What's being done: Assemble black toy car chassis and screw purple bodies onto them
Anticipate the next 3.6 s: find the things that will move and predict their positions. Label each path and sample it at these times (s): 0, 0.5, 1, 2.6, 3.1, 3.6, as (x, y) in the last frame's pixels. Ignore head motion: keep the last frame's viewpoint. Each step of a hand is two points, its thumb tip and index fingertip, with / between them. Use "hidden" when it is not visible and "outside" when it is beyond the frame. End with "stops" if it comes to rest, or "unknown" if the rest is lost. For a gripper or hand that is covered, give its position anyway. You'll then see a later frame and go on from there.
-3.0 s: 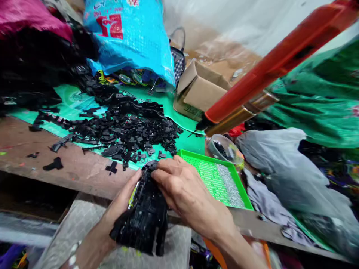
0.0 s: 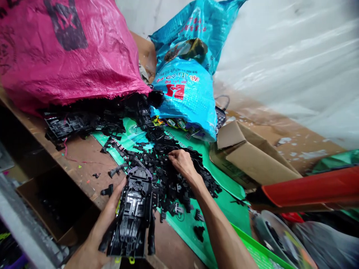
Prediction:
black toy car chassis: hidden (134, 215) (138, 204) hidden (191, 235) hidden
rounded black plastic plate: hidden (140, 173) (138, 169) hidden (188, 194) hidden
small black plastic clip: hidden hidden (189, 171) outside outside outside
right hand: (165, 157)/(168, 155) (163, 157)/(166, 155) (191, 166)/(188, 165) outside outside outside

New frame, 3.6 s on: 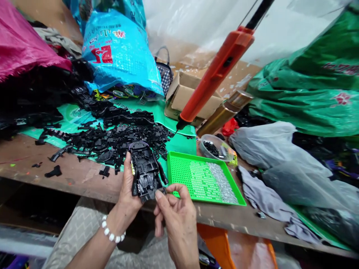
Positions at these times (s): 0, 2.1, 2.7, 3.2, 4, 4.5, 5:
black toy car chassis: hidden (144, 194) hidden hidden (159, 188) stops
orange electric screwdriver: (216, 76) (252, 119) (253, 119) (250, 118) (221, 101) (218, 105) (216, 111)
rounded black plastic plate: hidden (147, 158) hidden hidden (160, 158) stops
right hand: (161, 188)/(170, 193) (213, 132)/(219, 129) (212, 133)/(219, 128) (209, 134)/(216, 134) (187, 116)/(197, 104) (184, 122)/(192, 109) (181, 125)/(191, 114)

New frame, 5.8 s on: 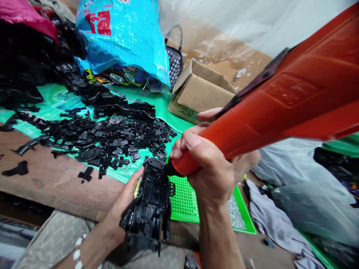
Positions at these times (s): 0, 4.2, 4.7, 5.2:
black toy car chassis: (150, 204) hidden hidden (145, 211)
right hand: (186, 135)/(201, 119) (267, 131)/(306, 86) (247, 132)/(287, 87) (290, 113)/(320, 82)

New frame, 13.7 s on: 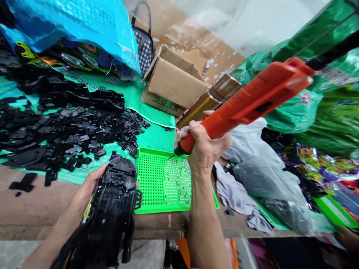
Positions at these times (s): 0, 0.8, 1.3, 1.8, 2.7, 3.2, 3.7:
black toy car chassis: hidden (107, 218) (108, 216) (109, 213) (113, 214) stops

